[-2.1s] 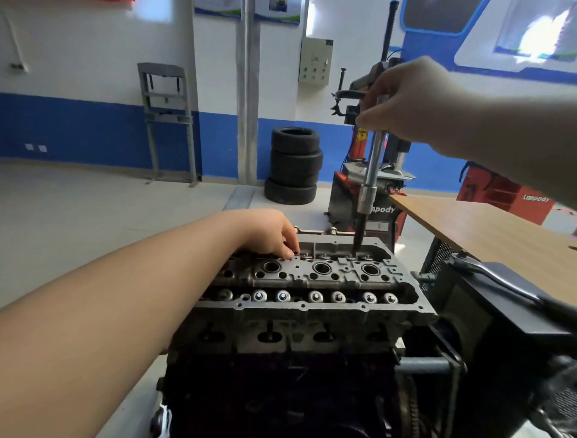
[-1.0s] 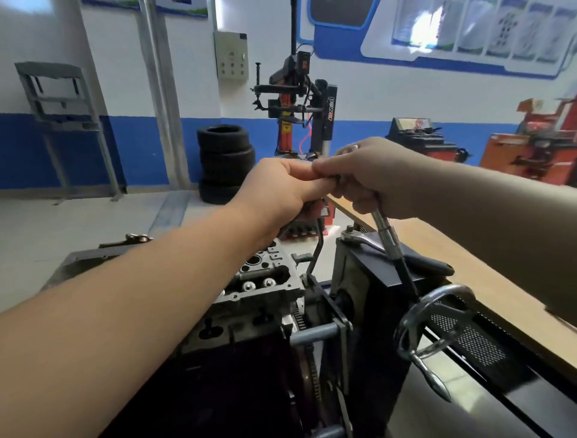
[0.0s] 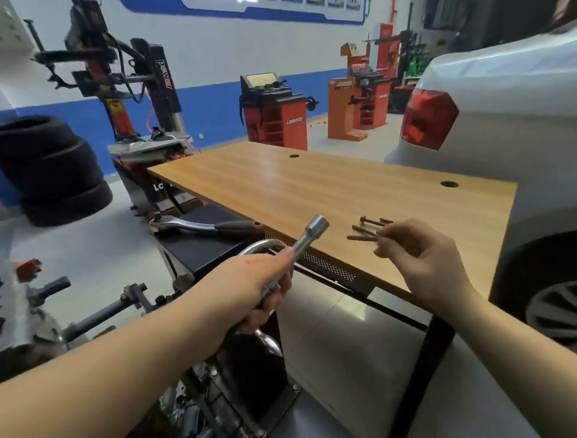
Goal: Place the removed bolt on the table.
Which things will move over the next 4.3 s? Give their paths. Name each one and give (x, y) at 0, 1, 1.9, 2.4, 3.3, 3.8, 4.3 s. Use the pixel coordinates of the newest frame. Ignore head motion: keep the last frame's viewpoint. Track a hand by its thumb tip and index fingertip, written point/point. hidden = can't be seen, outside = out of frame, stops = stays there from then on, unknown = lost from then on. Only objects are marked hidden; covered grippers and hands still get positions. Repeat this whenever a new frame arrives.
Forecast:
steel socket extension bar with black bit: (279, 274) (280, 284) (250, 298) (249, 300) (252, 298) (263, 303) (253, 310)
long dark bolt: (364, 238) (370, 235) (359, 252) (359, 252) hidden hidden hidden
bunch of long dark bolts: (379, 228) (379, 228) (391, 254) (381, 245) (369, 244) (393, 236) (397, 235)
left hand: (295, 248)/(290, 288) (297, 256)/(292, 293) (273, 261)/(270, 299) (268, 265)/(265, 302) (269, 265)/(270, 299) (283, 267)/(280, 303) (270, 275)/(269, 311)
right hand: (380, 241)/(376, 234) (392, 244)/(394, 237) (395, 240)/(398, 239) (362, 244)/(371, 227) (375, 249)/(360, 229) (394, 242)/(385, 226) (393, 247)/(391, 221)

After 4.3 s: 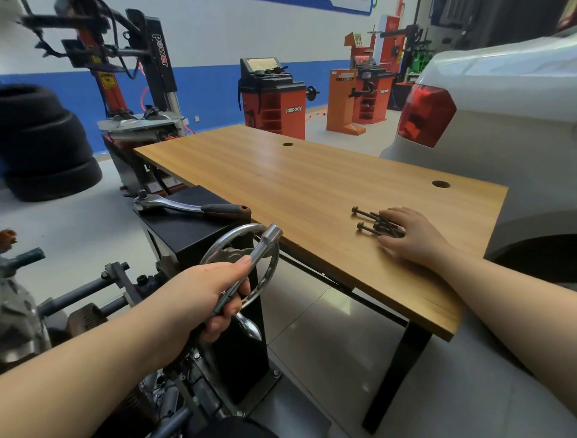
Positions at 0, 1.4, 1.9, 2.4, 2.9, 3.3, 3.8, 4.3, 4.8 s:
steel socket extension bar with black bit: (233, 291) (228, 304) (218, 306) (214, 306) (214, 305) (215, 306) (209, 302) (195, 307) (75, 345)
left hand: (252, 256)/(250, 293) (248, 266)/(245, 304) (236, 267)/(237, 305) (236, 266)/(234, 304) (230, 270)/(229, 306) (234, 271)/(234, 308) (229, 268)/(228, 304) (216, 270)/(217, 307) (100, 327)/(103, 361)
right hand: (379, 238)/(380, 213) (375, 240)/(380, 217) (380, 229)/(381, 215) (354, 267)/(362, 218) (374, 292)/(348, 235) (364, 287)/(347, 237) (385, 223)/(396, 206) (386, 214)/(398, 199) (240, 195)/(242, 189)

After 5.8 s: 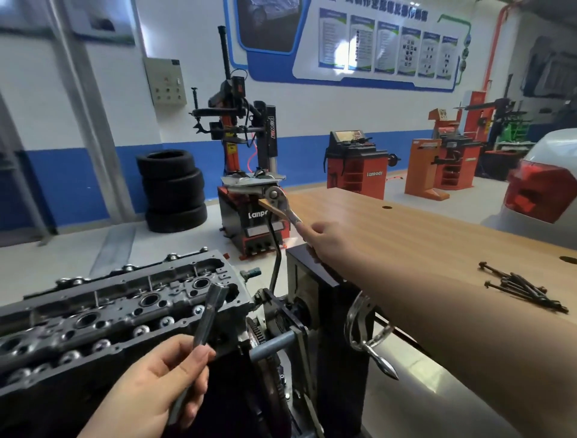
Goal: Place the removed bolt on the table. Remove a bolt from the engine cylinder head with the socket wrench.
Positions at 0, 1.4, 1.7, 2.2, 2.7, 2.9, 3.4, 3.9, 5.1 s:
steel socket extension bar with black bit: (195, 352) outside outside (38, 252) (25, 260) (35, 265) (41, 256) (38, 259) (31, 255)
ratchet wrench with dark grip: (307, 233) (162, 338) (133, 328) (106, 169) (107, 181) (108, 186) (106, 186) (103, 184) (68, 177)
left hand: (206, 357)/(211, 363) outside/(21, 373) outside/(10, 373) (14, 252)/(32, 245) (15, 328)/(22, 330) (18, 331)/(18, 335) (5, 326)/(9, 339) (61, 312)/(67, 314) (45, 323)/(57, 321)
right hand: (298, 223)/(304, 243) (62, 287)/(101, 342) (9, 282)/(92, 339) (28, 183)/(66, 189) (6, 196)/(37, 193) (11, 210)/(44, 203) (16, 205)/(47, 199) (15, 202)/(43, 199) outside/(33, 192)

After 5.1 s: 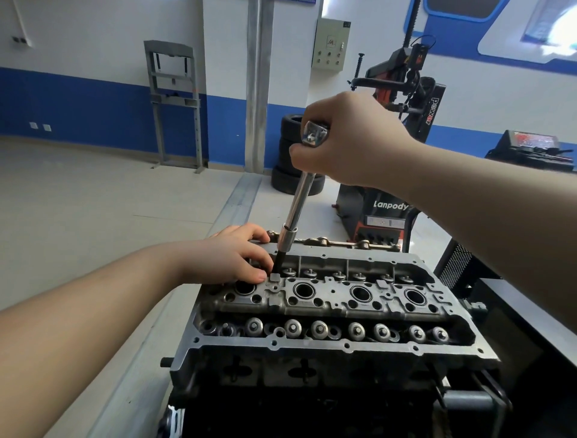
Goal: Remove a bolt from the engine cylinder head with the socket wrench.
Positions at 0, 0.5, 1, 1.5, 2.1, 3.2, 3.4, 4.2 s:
steel socket extension bar with black bit: (294, 214) (278, 220) (279, 216) (287, 212) (286, 211) (284, 214) (279, 214) (284, 220)
ratchet wrench with dark grip: (361, 140) (337, 133) (332, 132) (352, 142) (339, 136) (385, 148) (376, 142) (405, 156)
left hand: (268, 275)/(274, 277) (267, 274)/(271, 277) (268, 274)/(272, 277) (285, 197)/(306, 201) (286, 208)/(300, 214) (285, 216)/(297, 210) (286, 215)/(296, 209) (285, 213)/(296, 220)
right hand: (294, 146)/(314, 148) (255, 161)/(273, 150) (264, 145)/(291, 146) (264, 127)/(303, 152) (251, 128)/(289, 153) (271, 121)/(299, 146) (265, 129)/(286, 145) (283, 122)/(303, 139)

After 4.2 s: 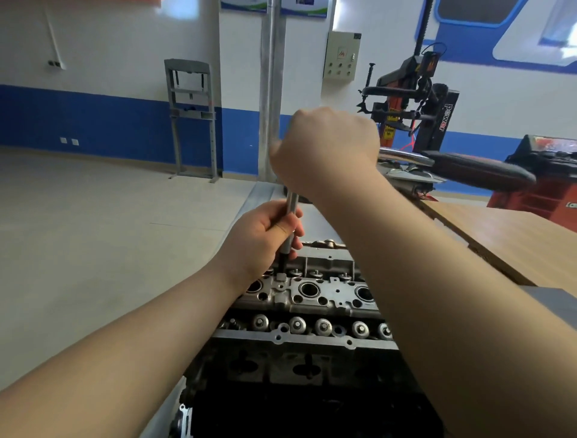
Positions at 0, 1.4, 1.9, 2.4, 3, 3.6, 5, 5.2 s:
steel socket extension bar with black bit: (289, 221) (287, 217) (287, 218) (286, 216) (291, 213) stops
ratchet wrench with dark grip: (406, 158) (374, 154) (376, 152) (372, 148) (386, 160) (395, 156) outside outside
right hand: (289, 129)/(307, 144) (273, 125)/(298, 147) (281, 126)/(298, 144) (277, 132)/(293, 146) (299, 131)/(311, 164) (304, 110)/(314, 143) (536, 303)/(506, 280) (541, 307)/(510, 275)

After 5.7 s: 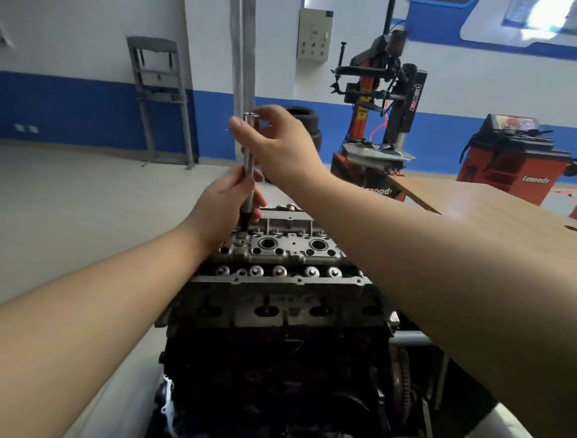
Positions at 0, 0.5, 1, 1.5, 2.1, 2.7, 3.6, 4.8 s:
ratchet wrench with dark grip: (489, 252) (480, 247) (468, 240) (468, 240) hidden hidden hidden hidden
left hand: (249, 173)/(260, 184) (238, 166)/(252, 174) (243, 172)/(246, 170) (240, 108)/(260, 111) (239, 119)/(251, 111) (233, 113)/(250, 110) (248, 132)/(239, 126) (243, 157)/(251, 146)
right hand: (229, 119)/(248, 117) (226, 110)/(225, 118) (242, 161)/(240, 167) (220, 183)/(239, 189) (228, 180)/(228, 185) (232, 162)/(237, 168) (232, 178)/(232, 181) (239, 188)/(238, 192)

